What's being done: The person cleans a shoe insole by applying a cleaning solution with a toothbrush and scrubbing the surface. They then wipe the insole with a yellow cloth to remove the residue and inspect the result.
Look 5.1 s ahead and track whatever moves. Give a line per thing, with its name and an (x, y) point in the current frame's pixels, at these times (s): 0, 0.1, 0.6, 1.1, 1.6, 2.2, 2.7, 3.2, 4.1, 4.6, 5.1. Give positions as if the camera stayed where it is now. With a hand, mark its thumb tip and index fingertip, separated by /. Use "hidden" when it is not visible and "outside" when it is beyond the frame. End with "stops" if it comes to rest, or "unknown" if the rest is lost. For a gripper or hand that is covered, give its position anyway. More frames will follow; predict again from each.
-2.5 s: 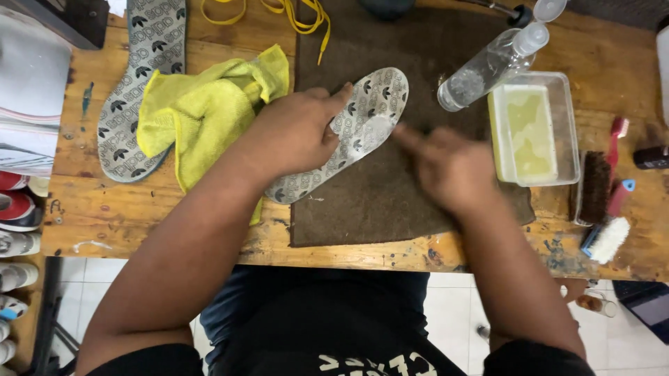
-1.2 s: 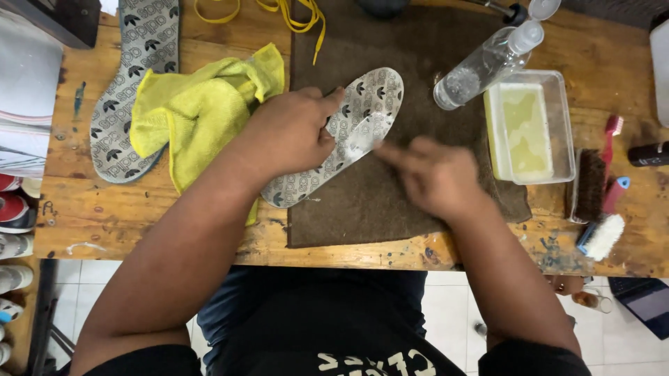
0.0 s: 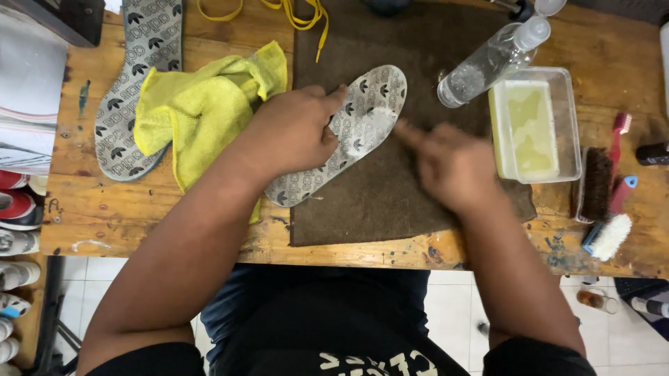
clear toothbrush with white bristles: (412, 136) (388, 160) (395, 158) (396, 155) (398, 154) (420, 132) (419, 130) (414, 127) (391, 158) (395, 159) (386, 165)
right hand: (422, 153)/(394, 133) (407, 171)/(377, 161) (414, 166)/(382, 156) (417, 165)/(385, 154) (418, 166)/(385, 153) (435, 147)/(408, 131) (430, 147)/(405, 127) (424, 149)/(399, 123) (413, 171)/(379, 157) (413, 170)/(382, 158) (403, 171)/(373, 162)

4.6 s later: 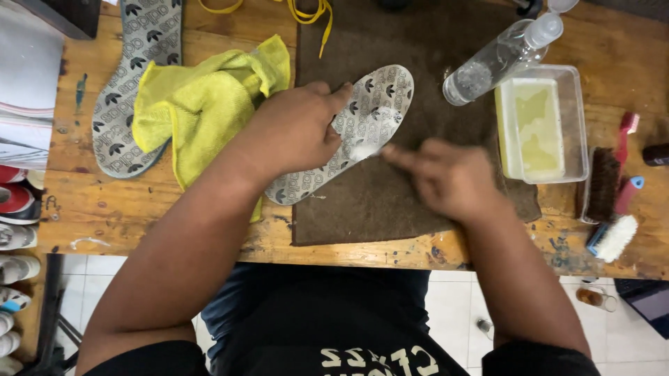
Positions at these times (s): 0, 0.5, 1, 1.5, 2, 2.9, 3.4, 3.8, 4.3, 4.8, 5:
clear toothbrush with white bristles: (398, 158) (390, 164) (389, 160) (390, 158) (394, 156) (399, 152) (402, 160) (426, 131) (416, 144) (449, 110) (452, 108)
yellow cloth: (207, 107) (207, 107) (207, 107) (207, 107) (207, 107) (207, 107) (207, 107) (207, 107) (207, 107) (207, 107) (237, 109)
left hand: (331, 133)/(349, 93) (331, 133)/(349, 91) (334, 134)/(348, 93) (334, 134)/(347, 91) (332, 134)/(349, 92) (330, 135)/(348, 91) (331, 134)/(348, 90) (331, 136)/(348, 91) (332, 135)/(348, 91) (307, 91)/(295, 9) (284, 109)/(255, 25)
right hand: (417, 170)/(385, 157) (406, 171)/(376, 161) (408, 170)/(375, 157) (407, 168)/(375, 156) (412, 170)/(382, 157) (416, 168)/(383, 150) (419, 172)/(388, 158) (443, 148)/(416, 132) (436, 152)/(405, 139) (459, 130)/(451, 100) (463, 133)/(451, 102)

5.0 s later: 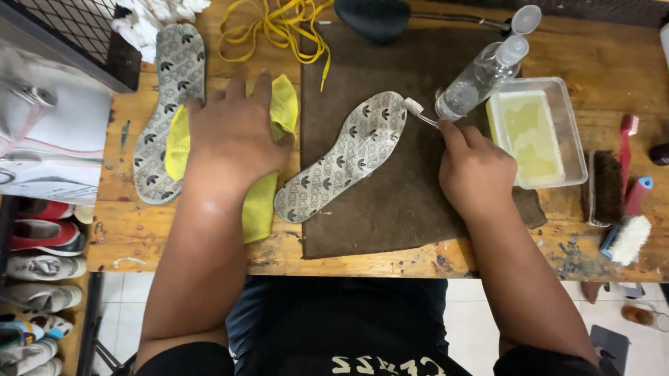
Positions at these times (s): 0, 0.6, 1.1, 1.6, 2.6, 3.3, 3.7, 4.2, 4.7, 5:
grey patterned insole: (350, 157) (350, 157) (350, 157) (350, 157) (337, 144) (334, 160) (329, 162) (336, 154) (330, 157) (337, 154)
clear toothbrush with white bristles: (439, 126) (445, 137) (442, 142) stops
yellow cloth: (251, 141) (262, 153) (153, 142) (243, 194) (356, 175) (379, 163) (370, 153) (389, 154) (372, 162) (389, 150)
left hand: (292, 139)/(264, 71) (259, 128)/(252, 70) (124, 134)/(35, 53) (244, 195)/(192, 136) (319, 199)/(307, 152) (327, 200)/(309, 158) stops
right hand: (458, 148)/(444, 120) (437, 143)/(439, 127) (428, 147)/(430, 130) (428, 195)/(440, 142) (380, 190)/(337, 169) (389, 170)/(375, 139) (375, 183)/(361, 138) (398, 166)/(398, 131) (384, 188)/(357, 150) (400, 166)/(396, 132)

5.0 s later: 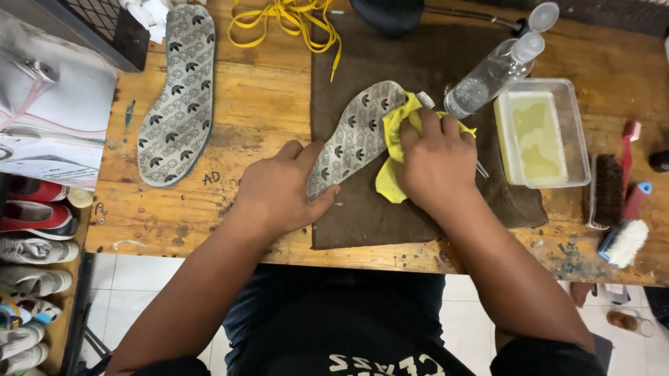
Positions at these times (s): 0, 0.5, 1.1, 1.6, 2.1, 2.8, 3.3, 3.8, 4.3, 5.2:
grey patterned insole: (347, 145) (347, 144) (348, 155) (355, 156) (355, 156) (355, 156) (353, 149) (366, 123) (317, 61) (112, 24)
yellow cloth: (397, 144) (390, 150) (412, 166) (363, 252) (233, 118) (272, 99) (251, 80) stops
left hand: (333, 191)/(319, 147) (333, 189)/(319, 145) (339, 190)/(319, 142) (385, 247)/(397, 192) (250, 152)/(242, 108) (290, 96)/(262, 68) (336, 174)/(319, 150) (318, 150)/(321, 141) (279, 127)/(272, 124) (202, 93)/(186, 111)
right hand: (407, 161)/(405, 127) (396, 171)/(383, 141) (419, 190)/(413, 145) (385, 263)/(381, 240) (438, 173)/(449, 137) (429, 155)/(433, 132) (428, 154)/(433, 135) (432, 153)/(434, 134) (429, 152)/(431, 136) (427, 155)/(429, 134)

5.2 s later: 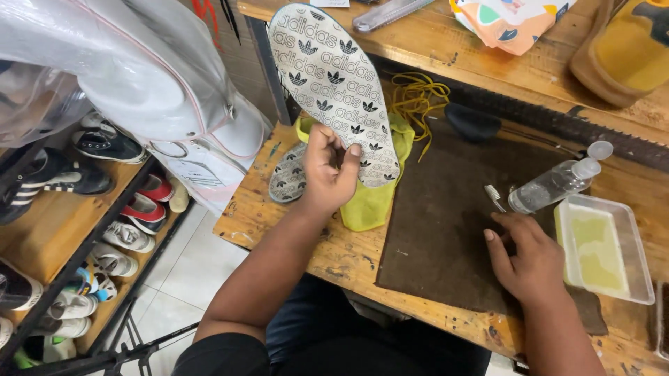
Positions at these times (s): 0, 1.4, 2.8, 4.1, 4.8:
grey patterned insole: (340, 99) (343, 96) (370, 113) (385, 115) (437, 156)
left hand: (353, 144)/(338, 152) (359, 146)/(341, 153) (377, 164)/(358, 165) (379, 168)/(364, 170) (399, 192)/(390, 190)
right hand: (490, 233)/(495, 217) (488, 235)/(493, 218) (488, 234)/(493, 215) (488, 233)/(494, 215) (577, 224)/(634, 204)

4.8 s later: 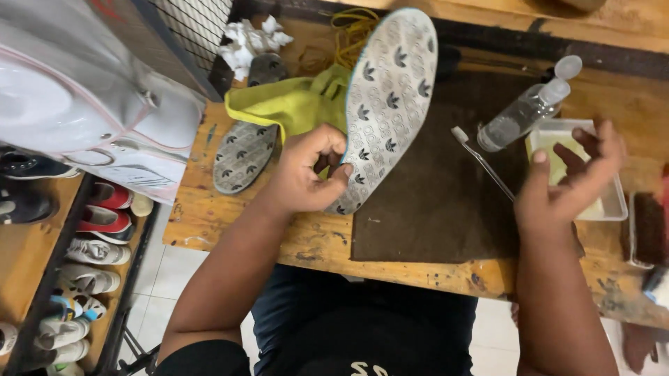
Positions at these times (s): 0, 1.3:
grey patterned insole: (383, 113) (402, 188)
left hand: (348, 162)/(338, 163) (365, 202)/(378, 184)
right hand: (546, 156)/(605, 125) (498, 138)/(543, 104)

